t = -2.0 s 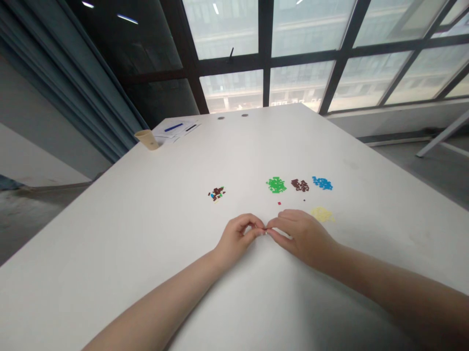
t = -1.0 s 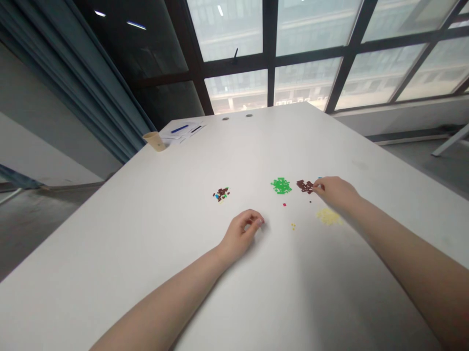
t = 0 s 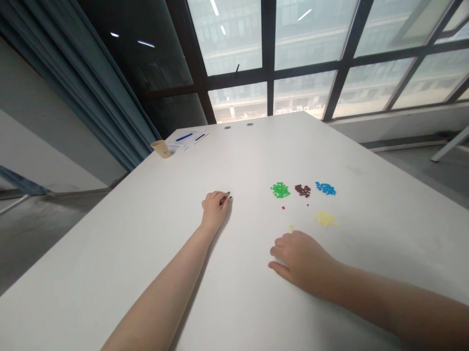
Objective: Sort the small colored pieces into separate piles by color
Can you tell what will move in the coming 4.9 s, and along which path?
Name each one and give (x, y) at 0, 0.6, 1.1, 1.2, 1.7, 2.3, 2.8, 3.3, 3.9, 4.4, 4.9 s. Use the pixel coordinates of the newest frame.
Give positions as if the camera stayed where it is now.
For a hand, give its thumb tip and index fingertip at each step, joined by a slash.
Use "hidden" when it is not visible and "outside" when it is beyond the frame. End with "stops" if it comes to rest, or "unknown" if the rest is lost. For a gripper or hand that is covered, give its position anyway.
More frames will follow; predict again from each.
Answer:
small white piece: hidden (266, 227) (263, 230) (263, 230) (279, 227) hidden hidden hidden hidden hidden hidden
small white piece: hidden hidden hidden hidden hidden hidden hidden hidden (239, 198) (265, 225) (266, 233)
left hand: (229, 199)/(231, 197) (265, 231)/(268, 228) (263, 229)/(265, 233) (264, 229)/(265, 234) (269, 236)/(279, 234) (268, 234)/(275, 231) (256, 215)/(258, 211) (233, 204)/(235, 191) (238, 204)/(241, 196) (265, 222)/(263, 217) (266, 229)/(268, 216)
right hand: (272, 265)/(279, 263) (270, 286)/(277, 280) (267, 279)/(277, 284) (272, 265)/(276, 272) (286, 226)/(284, 230) (345, 203)/(339, 203) (315, 213)/(316, 220) (299, 263)/(303, 275) (297, 269)/(302, 281) (293, 265)/(298, 277) (294, 265)/(302, 277)

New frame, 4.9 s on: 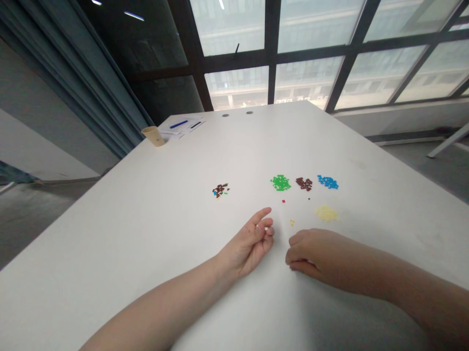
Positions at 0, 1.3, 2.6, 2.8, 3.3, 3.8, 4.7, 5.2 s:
small white piece: (267, 229) (284, 227) hidden hidden hidden hidden hidden hidden
small brown piece: hidden hidden hidden hidden hidden (237, 196) (264, 219) (264, 219)
left hand: (267, 226)/(268, 211) (274, 233)/(276, 219) (257, 209)/(258, 211) (223, 189)/(227, 187) (232, 198)/(233, 196) (239, 197)/(240, 196) (269, 225)/(270, 219) (269, 224)/(268, 219)
right hand: (295, 263)/(303, 275) (291, 223)/(288, 229) (326, 184)/(331, 193) (310, 217)/(320, 225) (301, 224)/(307, 235) (300, 229)/(307, 241) (296, 233)/(301, 243) (291, 231)/(294, 239)

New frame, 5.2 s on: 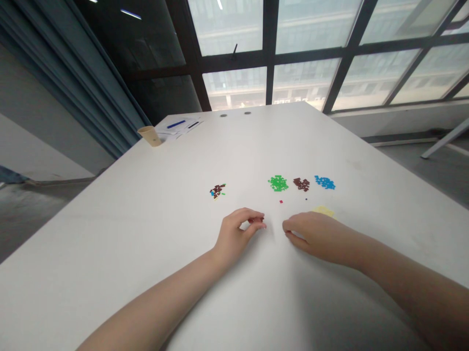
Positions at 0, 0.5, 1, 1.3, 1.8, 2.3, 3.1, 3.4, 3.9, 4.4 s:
small brown piece: (262, 219) (268, 226) (286, 200) (313, 187) (309, 184) hidden hidden hidden hidden hidden
small blue brick: (213, 194) (213, 194) (213, 194) (213, 194) (213, 194) (213, 194) hidden hidden (238, 193) (262, 215)
left hand: (266, 225)/(266, 219) (267, 229)/(272, 223) (267, 228)/(267, 218) (266, 228)/(267, 223) (266, 228)/(267, 224) (205, 187)/(210, 185) (210, 195)/(212, 193) (210, 195)/(211, 194) (237, 196)/(238, 193) (258, 215)/(261, 211)
right hand: (289, 232)/(291, 240) (276, 230)/(271, 228) (291, 201)/(286, 202) (314, 186)/(313, 187) (313, 184)/(310, 185) (285, 234)/(296, 244) (281, 250)/(290, 259) (281, 251)/(290, 259) (279, 253)/(288, 260) (279, 255)/(287, 262)

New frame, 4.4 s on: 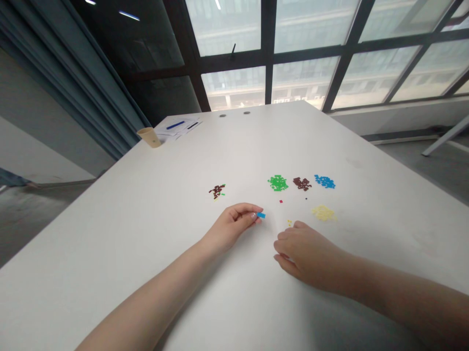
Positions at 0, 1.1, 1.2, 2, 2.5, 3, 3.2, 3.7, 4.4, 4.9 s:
small blue brick: (261, 215) (269, 223) (265, 218) (261, 218) (260, 218) (264, 228) (263, 228) (263, 227) (319, 171) hidden
left hand: (257, 215)/(261, 211) (266, 224)/(268, 225) (265, 225)/(268, 226) (262, 220)/(258, 215) (263, 220)/(257, 213) (266, 232)/(260, 229) (265, 235)/(261, 231) (264, 233)/(260, 230) (259, 222)/(260, 212) (260, 220)/(261, 211)
right hand: (279, 255)/(288, 263) (276, 224)/(273, 228) (282, 220)/(278, 225) (279, 224)/(279, 225) (277, 227)/(278, 228) (276, 229)/(278, 229) (277, 230)/(278, 230) (270, 233)/(266, 227) (321, 173)/(321, 174) (333, 178)/(333, 180)

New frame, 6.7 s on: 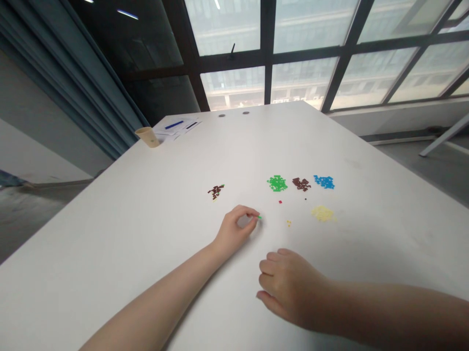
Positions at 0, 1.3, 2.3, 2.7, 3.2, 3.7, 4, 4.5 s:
small green piece: (259, 216) (264, 223) (287, 184) hidden hidden hidden hidden hidden
small brown brick: hidden hidden hidden hidden hidden (226, 197) (228, 196) (245, 198)
small green piece: (223, 185) (223, 185) (223, 185) (223, 185) (225, 190) (228, 195) hidden hidden
left hand: (255, 218)/(259, 216) (260, 226)/(259, 226) (245, 208)/(246, 211) (239, 203)/(240, 206) (224, 196)/(229, 188) (223, 195)/(222, 187) (229, 199)/(230, 198) (242, 200)/(247, 197)
right hand: (260, 297)/(269, 293) (268, 227)/(267, 227) (289, 183)/(291, 185) (294, 185)/(291, 188) (272, 237)/(269, 242) (271, 246)/(273, 254) (270, 248)/(273, 255) (270, 255)/(273, 263)

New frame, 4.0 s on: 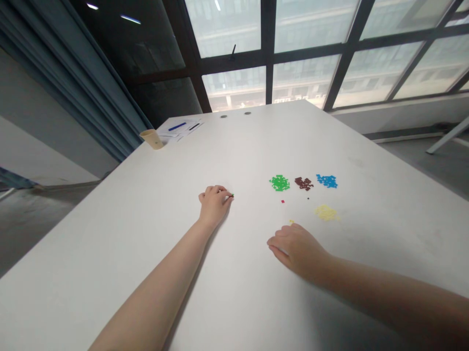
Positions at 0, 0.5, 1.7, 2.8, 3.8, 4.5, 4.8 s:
small brown brick: (231, 196) (248, 197) (268, 222) (313, 187) hidden hidden hidden
small brown brick: hidden hidden hidden hidden hidden (261, 206) (269, 214)
left hand: (232, 199)/(233, 197) (245, 199)/(250, 196) (266, 223)/(264, 221) (265, 218)/(266, 217) (224, 194)/(224, 192) (259, 208)/(266, 207) (265, 216)/(269, 213)
right hand: (274, 246)/(277, 253) (273, 253)/(277, 261) (280, 228)/(278, 222) (314, 187)/(315, 189) (276, 242)/(278, 248) (276, 253)/(281, 259) (275, 256)/(281, 260)

